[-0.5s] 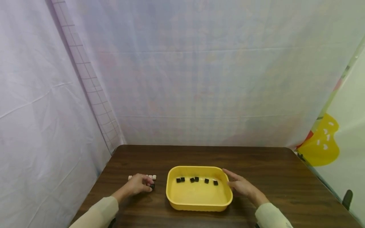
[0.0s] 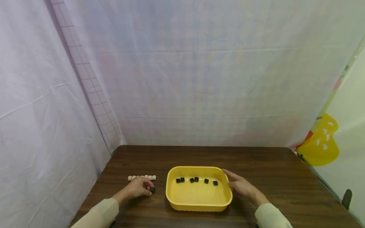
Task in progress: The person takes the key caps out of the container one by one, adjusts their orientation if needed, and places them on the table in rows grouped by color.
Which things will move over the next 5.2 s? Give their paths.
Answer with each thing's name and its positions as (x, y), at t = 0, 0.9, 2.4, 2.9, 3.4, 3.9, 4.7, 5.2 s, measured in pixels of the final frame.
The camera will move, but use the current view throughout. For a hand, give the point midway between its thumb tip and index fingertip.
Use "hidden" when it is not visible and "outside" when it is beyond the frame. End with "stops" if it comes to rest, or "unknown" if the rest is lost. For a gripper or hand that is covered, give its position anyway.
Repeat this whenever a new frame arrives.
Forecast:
black keycap: (215, 183) (215, 183) (215, 183) (215, 183) (215, 183) (215, 183) (216, 183) (215, 174)
left hand: (158, 190) (158, 183) (208, 155) (221, 166) (224, 173) (222, 178) (220, 182) (219, 174)

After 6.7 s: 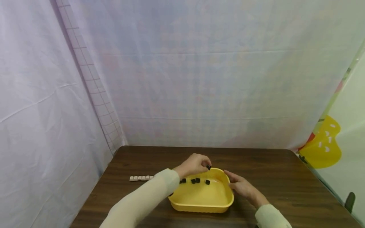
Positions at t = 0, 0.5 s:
black keycap: (209, 167) (199, 163)
left hand: (214, 167) (206, 163)

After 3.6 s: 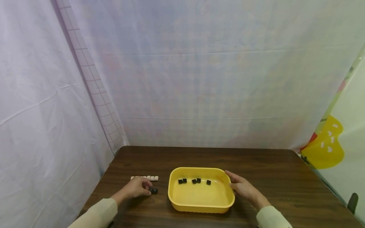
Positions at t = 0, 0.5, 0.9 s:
left hand: (157, 189) (164, 172) (186, 157)

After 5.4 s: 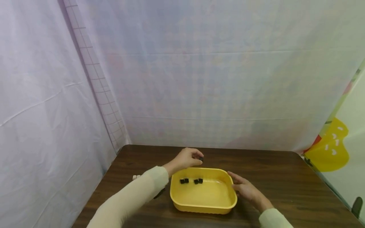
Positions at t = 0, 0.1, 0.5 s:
black keycap: (201, 159) (197, 157) (180, 155)
left hand: (208, 159) (204, 157) (188, 154)

